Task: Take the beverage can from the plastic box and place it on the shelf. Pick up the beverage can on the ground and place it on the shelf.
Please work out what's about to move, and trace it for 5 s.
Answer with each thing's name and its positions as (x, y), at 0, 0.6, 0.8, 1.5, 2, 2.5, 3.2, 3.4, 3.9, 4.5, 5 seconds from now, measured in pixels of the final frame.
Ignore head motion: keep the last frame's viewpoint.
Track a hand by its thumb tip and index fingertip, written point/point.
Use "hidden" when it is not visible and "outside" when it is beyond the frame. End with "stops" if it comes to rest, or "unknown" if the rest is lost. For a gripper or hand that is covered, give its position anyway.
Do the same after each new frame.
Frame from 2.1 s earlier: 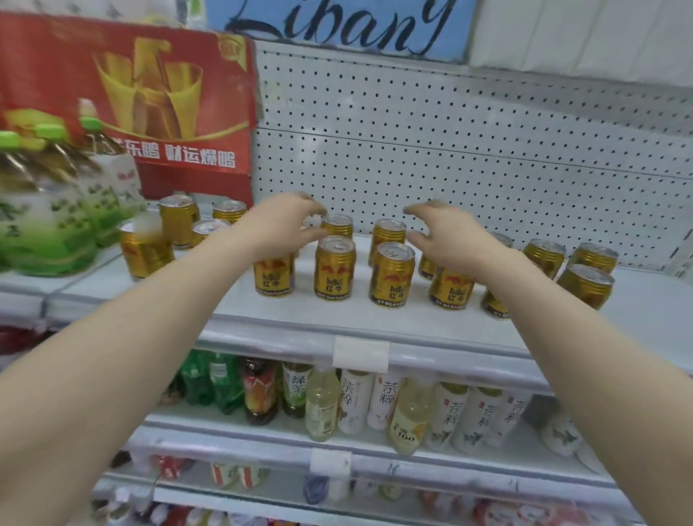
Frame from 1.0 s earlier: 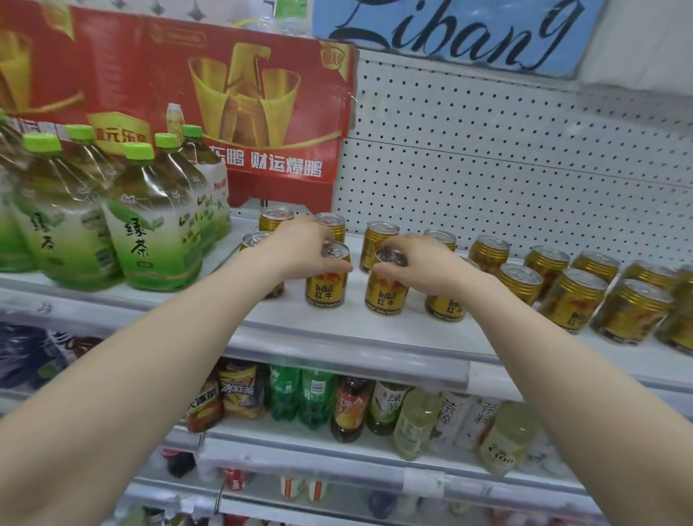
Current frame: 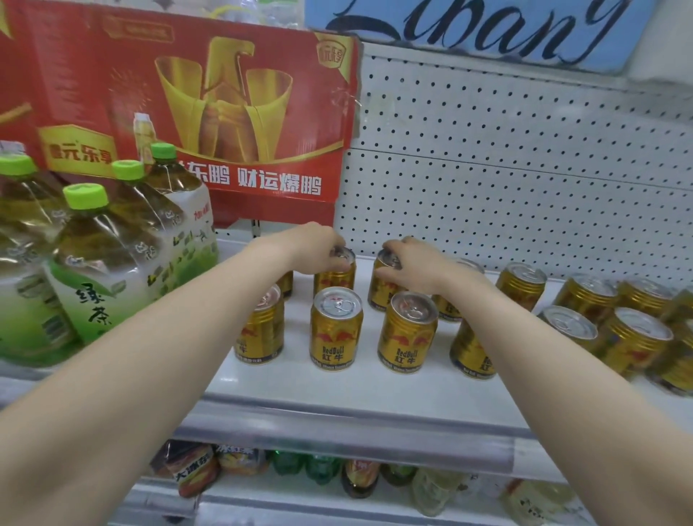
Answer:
left hand: (351, 265)/(341, 250) (290, 264)/(285, 238) (293, 260)/(284, 228) (276, 320)/(268, 276) (247, 361)/(240, 303) outside outside outside outside outside outside
right hand: (376, 270)/(386, 250) (319, 266)/(324, 241) (317, 257)/(324, 234) (308, 323)/(325, 297) (314, 351)/(322, 298) outside outside outside outside outside outside

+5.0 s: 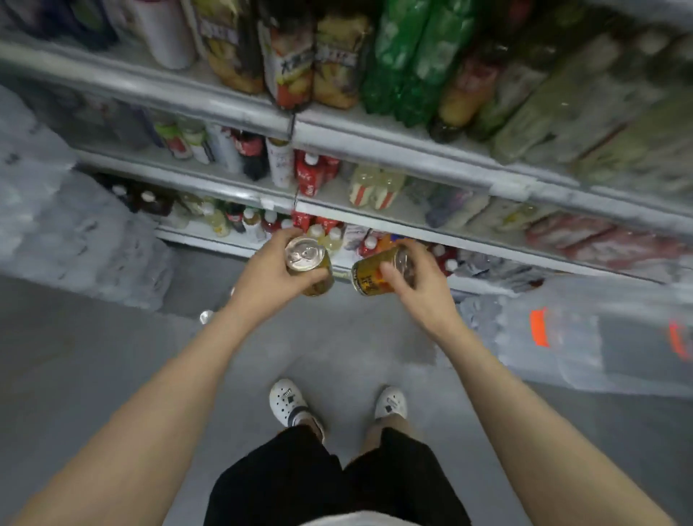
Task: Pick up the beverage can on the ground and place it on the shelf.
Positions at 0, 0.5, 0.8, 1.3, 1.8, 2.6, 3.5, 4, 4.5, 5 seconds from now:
gold Red Bull can: (310, 265) outside outside outside outside outside outside outside stops
gold Red Bull can: (382, 272) outside outside outside outside outside outside stops
left hand: (329, 274)/(306, 236) outside outside outside outside outside outside outside outside (572, 289)/(526, 257)
right hand: (384, 264)/(396, 242) outside outside outside outside outside outside outside outside (608, 259)/(580, 216)

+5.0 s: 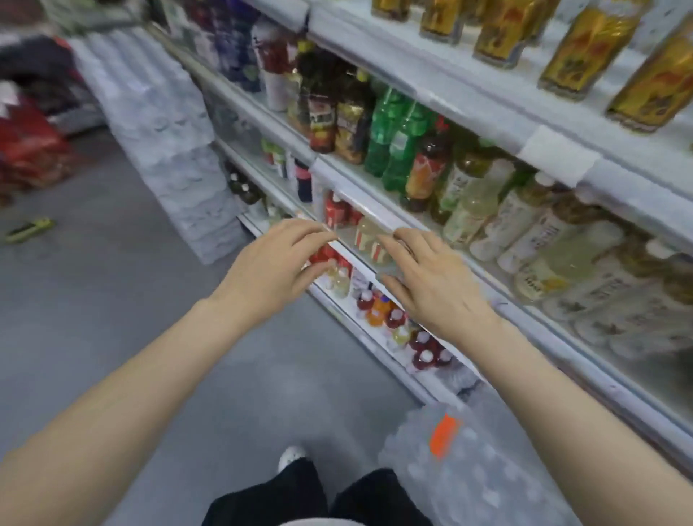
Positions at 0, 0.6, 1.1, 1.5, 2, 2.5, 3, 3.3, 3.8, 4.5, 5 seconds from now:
gold Red Bull can: hidden (232, 288) (232, 288) (232, 288) (227, 286) (204, 240) (241, 179) (326, 217) (667, 448) outside outside
gold Red Bull can: hidden (260, 285) (260, 285) (260, 285) (254, 282) (239, 237) (284, 203) (373, 261) outside outside outside
left hand: (330, 262)/(328, 238) (197, 251)/(194, 244) (219, 274)/(214, 266) (235, 293)/(229, 278) (231, 287)/(225, 278) (211, 242)/(200, 233) (246, 176)/(254, 164) (336, 217)/(348, 198) outside outside outside
right hand: (384, 271)/(391, 241) (241, 248)/(248, 243) (248, 268)/(248, 257) (260, 293)/(257, 279) (252, 287)/(254, 275) (234, 234)/(247, 227) (278, 192)/(300, 193) (373, 247)/(396, 245) outside unknown

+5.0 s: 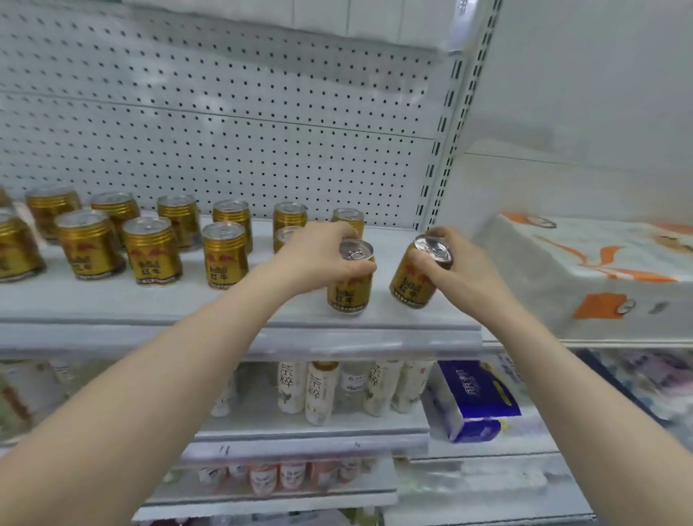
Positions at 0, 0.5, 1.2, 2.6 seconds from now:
left hand: (378, 263)/(359, 238) (383, 256)/(360, 239) (369, 246)/(355, 224) (355, 262)/(357, 234)
right hand: (414, 250)/(427, 231) (408, 247)/(416, 226) (400, 243)/(395, 225) (400, 256)/(394, 234)

